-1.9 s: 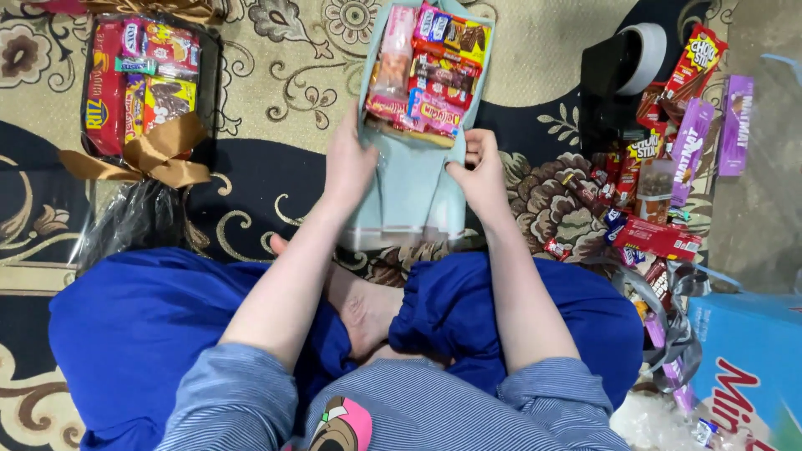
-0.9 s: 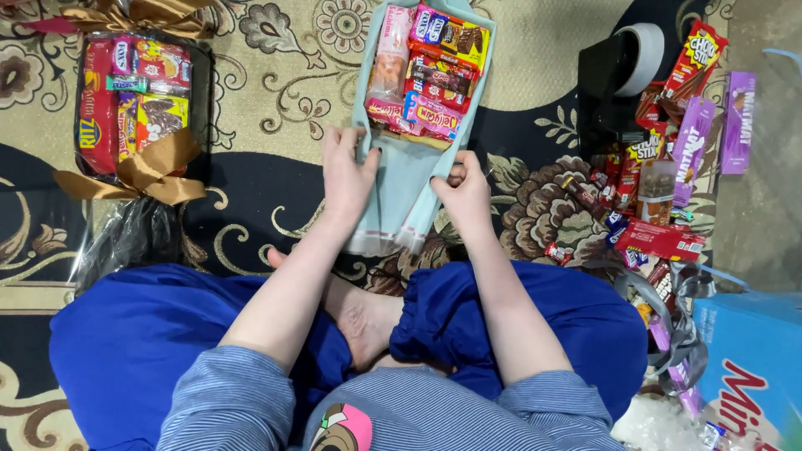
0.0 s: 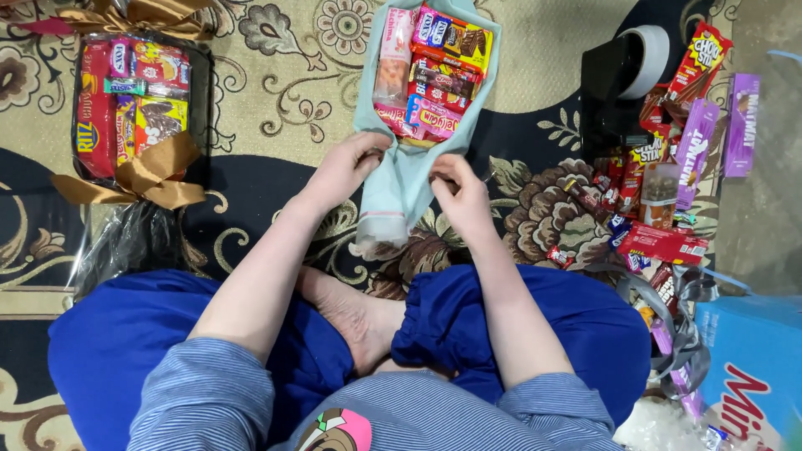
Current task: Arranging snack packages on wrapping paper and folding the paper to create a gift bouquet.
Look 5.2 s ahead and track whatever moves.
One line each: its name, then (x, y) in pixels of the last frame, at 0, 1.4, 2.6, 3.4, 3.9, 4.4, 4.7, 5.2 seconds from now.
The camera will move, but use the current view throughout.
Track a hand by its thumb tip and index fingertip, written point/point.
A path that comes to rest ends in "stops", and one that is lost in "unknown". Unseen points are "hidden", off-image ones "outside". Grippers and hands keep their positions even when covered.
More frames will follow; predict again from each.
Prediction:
mint green wrapping paper: (414, 135) (422, 127) (421, 122) (413, 121) (420, 115) (431, 112) (430, 114) (436, 118)
bundle of snack packs on cardboard: (430, 75) (434, 77) (418, 92) (410, 96) (416, 91) (427, 103) (425, 102) (434, 110)
left hand: (374, 163)/(391, 146) (391, 161)/(402, 162) (414, 206)/(430, 185) (392, 175)/(387, 164) (391, 177)/(399, 165) (398, 183)/(404, 177) (403, 184)/(408, 171) (420, 201)/(413, 173)
right hand: (433, 183)/(431, 162) (426, 184)/(419, 167) (433, 179)/(441, 173) (399, 186)/(428, 172) (436, 204)/(427, 177) (405, 193)/(414, 174) (413, 199)/(423, 176) (420, 198)/(413, 198)

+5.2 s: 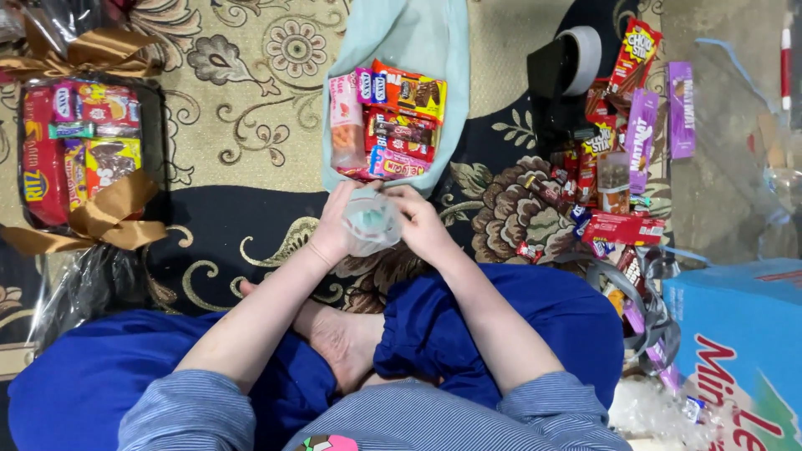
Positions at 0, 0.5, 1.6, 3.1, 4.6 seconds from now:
left hand: (385, 213)/(375, 186) (373, 193)/(358, 200) (387, 219)/(373, 204) (381, 207)/(363, 208) (389, 211)/(366, 206)
right hand: (385, 210)/(377, 211) (378, 206)/(376, 199) (421, 181)/(411, 166) (587, 130)/(586, 133) (384, 187)/(379, 188)

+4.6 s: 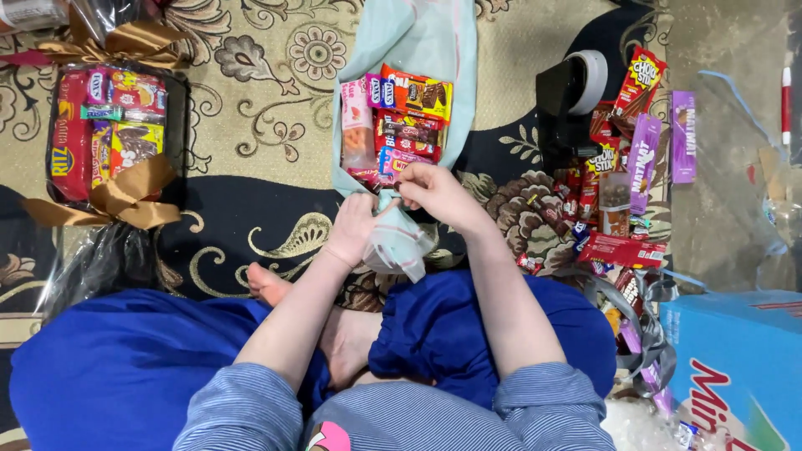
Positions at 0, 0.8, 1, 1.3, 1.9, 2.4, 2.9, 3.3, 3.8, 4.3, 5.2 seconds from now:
mint green wrapping paper: (403, 132) (403, 132) (403, 131) (404, 131) (404, 130) (412, 134) (414, 138) stops
bundle of snack packs on cardboard: (395, 123) (394, 123) (397, 122) (397, 123) (398, 124) (405, 130) (407, 130) (415, 133) stops
left hand: (404, 212)/(380, 205) (392, 215)/(405, 203) (395, 215)/(400, 206) (395, 216)/(393, 209) (395, 212)/(395, 200) (396, 223)/(400, 194) (403, 193)/(394, 211) (390, 201)/(406, 200) (392, 243)/(390, 209) (380, 219)/(373, 214) (366, 219)/(366, 214)
right hand: (402, 188)/(397, 188) (395, 197)/(397, 201) (391, 202)/(402, 201) (390, 203)/(401, 201) (413, 190)/(413, 186) (417, 216)/(420, 212) (389, 224)/(382, 220) (401, 210)/(385, 207) (402, 208)/(388, 214) (390, 227)/(389, 226) (393, 214)/(377, 226)

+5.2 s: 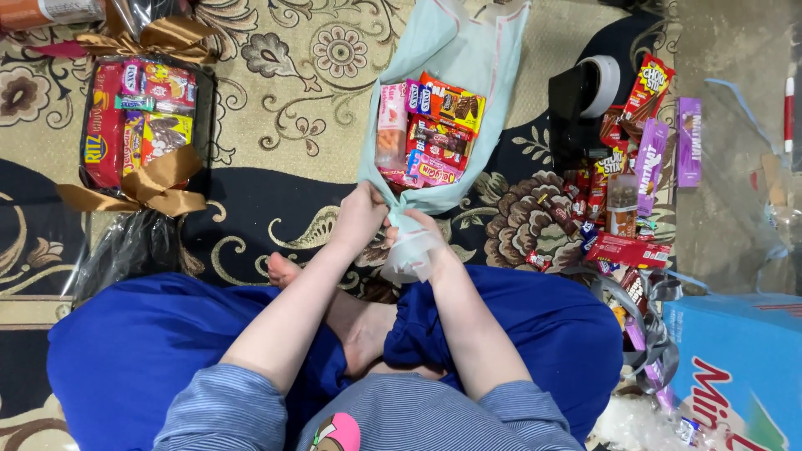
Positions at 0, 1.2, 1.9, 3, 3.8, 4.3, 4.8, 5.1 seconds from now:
mint green wrapping paper: (435, 133) (438, 154) (425, 134) (397, 141) (383, 145) stops
left hand: (380, 210)/(380, 205) (382, 140)/(381, 130) (398, 106)/(395, 94) (375, 198)/(377, 195) (348, 191)/(341, 190) (332, 229)/(330, 213) (328, 233)/(324, 225) (315, 211)/(312, 219)
right hand: (406, 208)/(390, 219) (480, 172)/(487, 171) (436, 184)/(452, 174) (462, 191)/(462, 190) (471, 200)/(480, 180) (491, 219)/(486, 212) (503, 212)/(496, 206) (513, 197)/(511, 194)

